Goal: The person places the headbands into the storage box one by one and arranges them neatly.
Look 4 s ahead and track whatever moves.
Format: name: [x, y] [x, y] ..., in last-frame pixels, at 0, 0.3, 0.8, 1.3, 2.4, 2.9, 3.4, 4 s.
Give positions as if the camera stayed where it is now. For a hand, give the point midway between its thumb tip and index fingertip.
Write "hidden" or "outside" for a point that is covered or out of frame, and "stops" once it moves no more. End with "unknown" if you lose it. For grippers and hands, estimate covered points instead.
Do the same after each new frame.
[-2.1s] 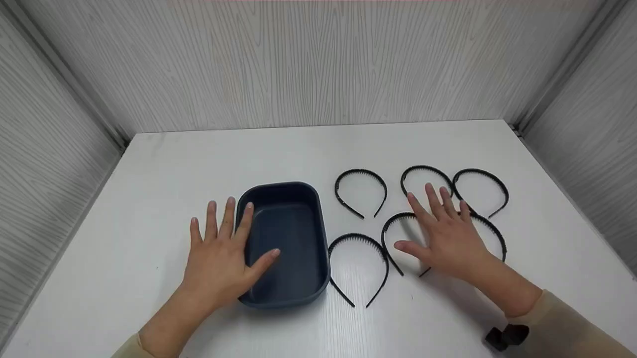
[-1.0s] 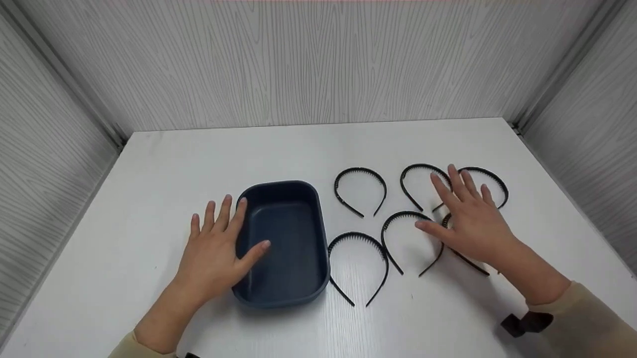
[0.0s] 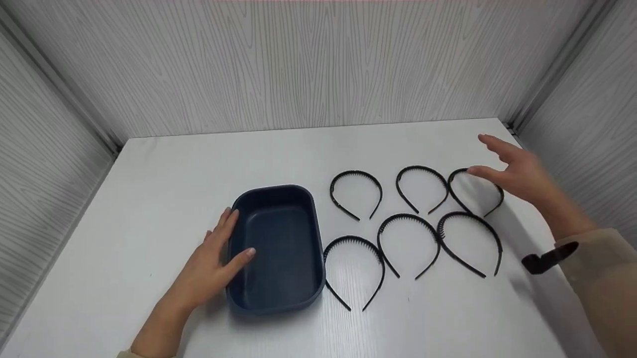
black toothed headband: [476, 192] [476, 192] [476, 192] [475, 191] [476, 190] [482, 186] [476, 175] [417, 178]
right hand: [470, 150] [471, 150] [456, 157] [449, 164] [448, 167] [459, 161] [456, 147] [401, 143]

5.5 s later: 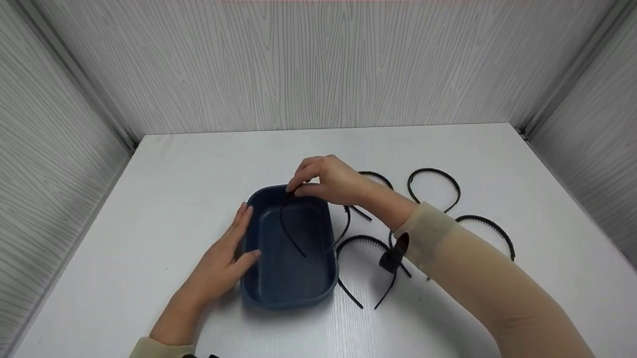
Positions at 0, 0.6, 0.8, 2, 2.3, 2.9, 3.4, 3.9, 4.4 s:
black toothed headband: hidden [296, 233] [295, 235] [293, 249] stops

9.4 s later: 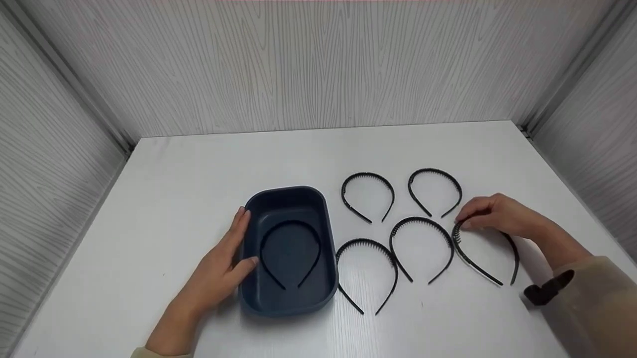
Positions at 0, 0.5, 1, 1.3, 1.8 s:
black toothed headband: [486, 249] [487, 243] [481, 230] [467, 228] [426, 218]
right hand: [455, 218] [459, 210] [453, 196] [439, 192] [407, 182]

